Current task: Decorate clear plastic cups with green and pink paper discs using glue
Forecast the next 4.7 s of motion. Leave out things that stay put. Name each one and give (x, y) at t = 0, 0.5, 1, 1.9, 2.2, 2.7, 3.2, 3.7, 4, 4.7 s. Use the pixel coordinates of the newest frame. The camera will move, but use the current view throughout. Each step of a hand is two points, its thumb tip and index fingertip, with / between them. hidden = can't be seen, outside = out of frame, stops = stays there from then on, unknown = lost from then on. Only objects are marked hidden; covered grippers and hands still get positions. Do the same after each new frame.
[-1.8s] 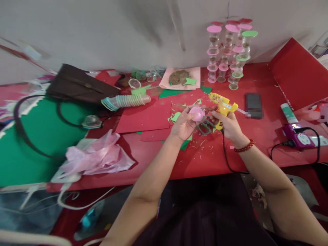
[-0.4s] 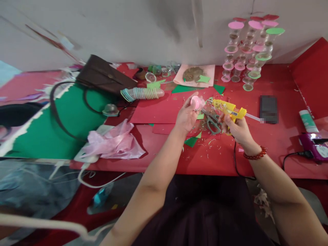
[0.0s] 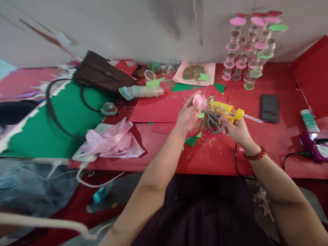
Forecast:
yellow hot glue gun: (228, 110) (227, 110) (227, 110) (226, 111) (228, 110) (226, 111) (226, 111) (228, 110) (227, 111) (240, 112)
clear cup with pink disc: (199, 103) (200, 103) (200, 103) (199, 102) (200, 103) (200, 103) (199, 102) (200, 104) (200, 103) (188, 98)
left hand: (200, 98)/(197, 87) (201, 99)/(198, 88) (201, 100)/(197, 88) (199, 98)/(196, 86) (200, 98)/(197, 88) (200, 99)/(197, 88) (198, 98)/(197, 87) (201, 100)/(199, 89) (200, 98)/(197, 88) (182, 92)/(187, 84)
right hand: (222, 113)/(221, 121) (218, 113)/(219, 121) (216, 115)/(216, 118) (217, 115)/(218, 122) (217, 114)/(222, 124) (216, 116)/(216, 121) (217, 115)/(220, 123) (218, 115)/(224, 125) (217, 115)/(222, 124) (246, 121)/(244, 114)

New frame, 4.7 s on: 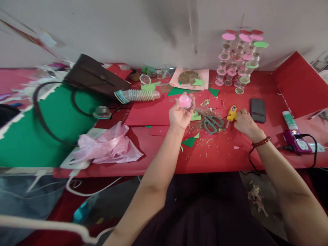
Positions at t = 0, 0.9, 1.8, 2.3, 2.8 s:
clear cup with pink disc: (185, 102) (189, 114) (192, 117) (190, 120) (190, 120)
left hand: (180, 96)/(184, 89) (181, 106)/(190, 105) (138, 98)/(140, 93) (158, 97)/(158, 91) unknown
right hand: (239, 122)/(236, 116) (192, 128)/(198, 109) (188, 122)/(193, 114) (185, 124)/(191, 116) (185, 125)/(190, 117)

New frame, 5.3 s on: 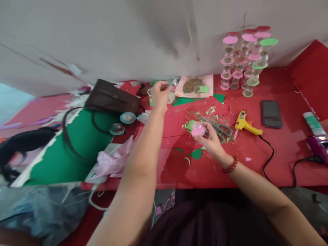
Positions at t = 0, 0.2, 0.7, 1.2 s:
clear cup with pink disc: (198, 130) (202, 127) (225, 112) (215, 122)
clear plastic cup: (173, 83) (179, 98) (199, 110) (198, 112)
left hand: (170, 88)/(169, 86) (178, 101)/(175, 105) (198, 111)/(193, 115) (194, 115)/(192, 114)
right hand: (193, 136)/(198, 125) (196, 132)/(203, 121) (221, 119)/(225, 108) (211, 130)/(216, 117)

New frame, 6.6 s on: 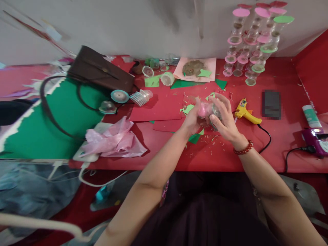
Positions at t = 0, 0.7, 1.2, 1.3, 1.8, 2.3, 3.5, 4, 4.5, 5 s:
clear cup with pink disc: (203, 110) (206, 111) (203, 112) (202, 111) (203, 112) (202, 112) (213, 110) (213, 110) (216, 109) (215, 108)
clear plastic cup: (213, 109) (212, 110) (212, 108) (212, 107) (210, 107) (202, 100) (205, 98) (200, 97) (171, 98) (172, 102)
left hand: (194, 96)/(211, 107) (204, 100)/(209, 102) (204, 99)/(210, 103) (202, 98)/(210, 102) (205, 101)/(208, 101) (200, 103)/(207, 101) (205, 100)/(199, 102) (197, 95)/(199, 101) (165, 93)/(166, 98) (194, 96)/(193, 92)
right hand: (211, 117)/(207, 99) (213, 113)/(205, 105) (214, 110)/(211, 97) (213, 110)/(211, 96) (214, 112)/(207, 98) (222, 105)/(218, 95) (209, 118)/(210, 105) (208, 116)/(211, 106) (209, 113)/(215, 105) (209, 112)/(213, 103)

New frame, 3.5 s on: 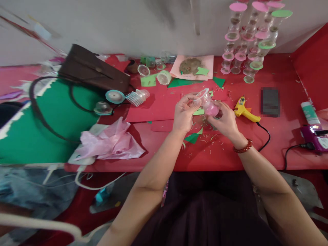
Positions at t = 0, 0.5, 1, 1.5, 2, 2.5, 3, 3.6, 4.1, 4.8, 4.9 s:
yellow hot glue gun: (243, 111) (243, 111) (243, 111) (243, 111) (243, 111) (245, 107) (226, 101) (225, 104) stops
clear cup with pink disc: (211, 109) (211, 109) (214, 108) (213, 106) (201, 101) (199, 101) (196, 98) (197, 100) (198, 100) (196, 99) (195, 99)
clear plastic cup: (203, 97) (198, 96) (168, 98) (169, 102) (171, 106) stops
left hand: (203, 99)/(197, 101) (195, 93)/(196, 100) (162, 92)/(163, 98) (192, 95)/(190, 91) (208, 104)/(202, 96) (204, 106)/(197, 95) (199, 104)/(196, 92) (202, 106)/(198, 95) (201, 106)/(198, 95) (199, 105)/(196, 94) (198, 105)/(195, 93)
right hand: (208, 116)/(208, 104) (206, 115)/(209, 104) (208, 112)/(213, 103) (208, 111)/(212, 101) (216, 116)/(215, 101) (250, 116)/(251, 107) (217, 111)/(219, 110) (220, 111)/(221, 117) (219, 112)/(223, 119) (216, 113)/(221, 118) (216, 113)/(221, 118)

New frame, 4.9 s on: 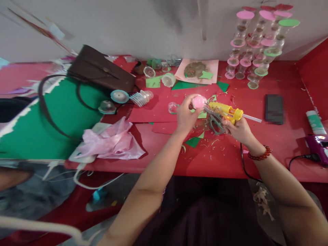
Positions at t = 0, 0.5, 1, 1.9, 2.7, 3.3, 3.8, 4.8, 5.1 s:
yellow hot glue gun: (227, 111) (229, 109) (228, 110) (245, 112) (249, 116) stops
clear cup with pink disc: (198, 103) (199, 103) (201, 104) (141, 88) (143, 85) (199, 102) (204, 104) (207, 106) (207, 107)
clear plastic cup: (174, 108) (174, 108) (174, 108) (174, 108) (176, 127) (226, 106) (221, 109) stops
left hand: (201, 108)/(199, 97) (202, 109)/(199, 97) (204, 110)/(201, 99) (146, 84)/(144, 85) (140, 83)/(140, 83) (196, 102)/(199, 89) (204, 106)/(206, 92) (207, 109)/(210, 93) (207, 109)/(210, 93)
right hand: (219, 119)/(224, 123) (220, 116)/(226, 123) (220, 117)/(225, 123) (242, 115)/(244, 106) (179, 131)/(179, 122) (218, 111)/(228, 101) (215, 116)/(217, 97) (214, 117)/(217, 93) (213, 117)/(217, 96)

